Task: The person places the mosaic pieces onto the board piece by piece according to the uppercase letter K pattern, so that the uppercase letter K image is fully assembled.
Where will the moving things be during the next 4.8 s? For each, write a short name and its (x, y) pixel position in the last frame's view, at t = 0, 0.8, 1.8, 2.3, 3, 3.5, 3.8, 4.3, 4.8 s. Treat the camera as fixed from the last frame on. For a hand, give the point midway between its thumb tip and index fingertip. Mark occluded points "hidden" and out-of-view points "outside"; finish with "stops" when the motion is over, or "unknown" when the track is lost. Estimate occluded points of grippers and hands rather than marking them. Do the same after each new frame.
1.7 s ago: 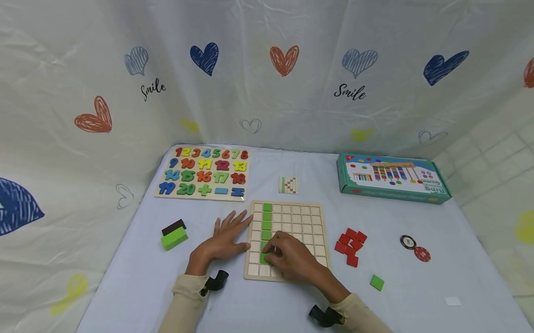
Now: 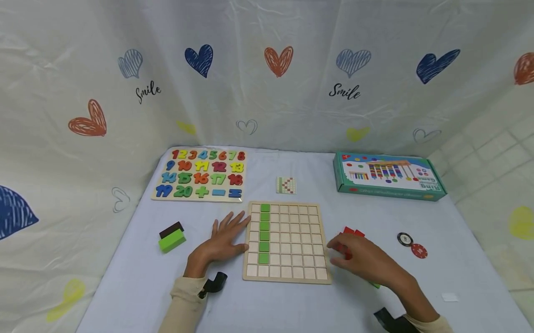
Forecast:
green square tile: (375, 284) (374, 280) (360, 262) (311, 250) (261, 267) stops
right hand: (336, 256) (378, 282) (366, 264) (319, 250) (267, 268) (269, 271) (270, 269) (279, 257) (355, 235)

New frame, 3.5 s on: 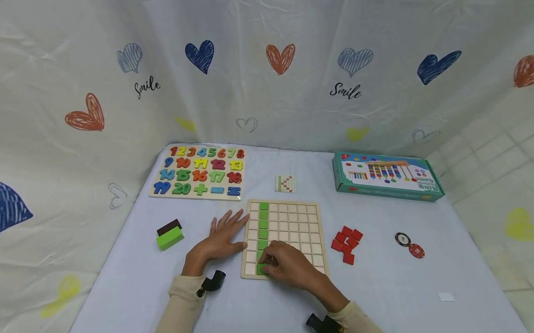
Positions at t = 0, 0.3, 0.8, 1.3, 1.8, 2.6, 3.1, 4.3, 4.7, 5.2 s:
red square tile: (357, 235) (357, 235) (357, 235) (357, 235) (358, 235) (360, 234) (335, 212) (302, 207) stops
right hand: (268, 269) (269, 268) (278, 256) (354, 235) (362, 237) (366, 236) (342, 213) (310, 207) (310, 207) (315, 204)

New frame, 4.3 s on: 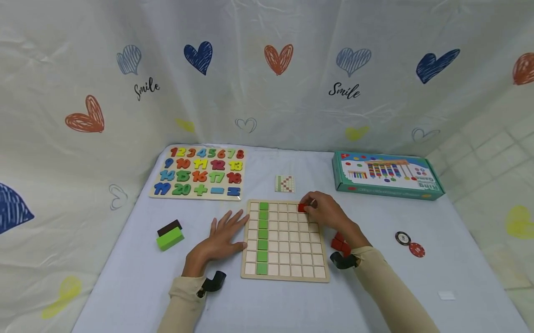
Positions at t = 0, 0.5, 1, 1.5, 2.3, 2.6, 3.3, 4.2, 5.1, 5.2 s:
red square tile: (347, 231) (347, 231) (347, 231) (347, 231) (347, 230) (345, 228) (328, 217) (294, 216) stops
right hand: (310, 206) (310, 207) (314, 204) (351, 223) (357, 233) (355, 229) (337, 216) (303, 214) stops

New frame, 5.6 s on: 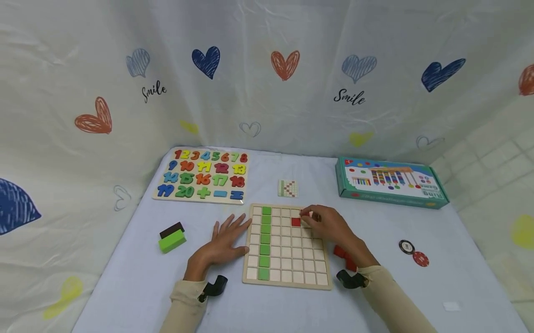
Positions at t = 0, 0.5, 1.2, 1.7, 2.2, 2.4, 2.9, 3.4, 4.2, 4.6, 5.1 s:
red square tile: hidden hidden (359, 256) (353, 244) (296, 228) (289, 231) stops
right hand: (310, 219) (350, 246) (367, 260) (358, 245) (304, 231) (297, 232) (293, 231) (293, 233) (311, 233) (338, 234) (347, 241)

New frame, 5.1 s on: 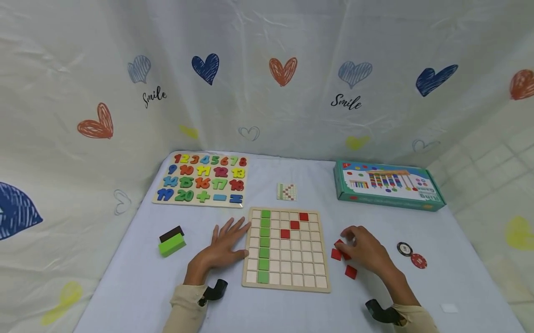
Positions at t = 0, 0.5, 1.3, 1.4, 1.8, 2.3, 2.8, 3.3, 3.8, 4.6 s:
red square tile: (339, 244) (339, 242) (334, 239) (328, 233) (287, 239) (275, 243) stops
right hand: (346, 244) (347, 245) (340, 241) (334, 237) (296, 239) (280, 242) (280, 241) (282, 238) (310, 232) (353, 252)

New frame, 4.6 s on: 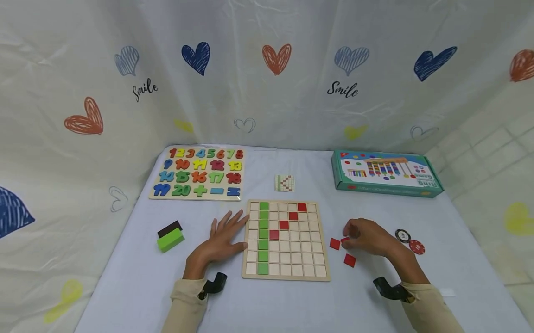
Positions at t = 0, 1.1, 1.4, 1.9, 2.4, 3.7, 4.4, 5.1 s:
red square tile: (345, 241) (328, 220) (300, 229) (283, 245) stops
right hand: (352, 242) (333, 226) (304, 232) (290, 246) (291, 246) (295, 242) (338, 240) (342, 244)

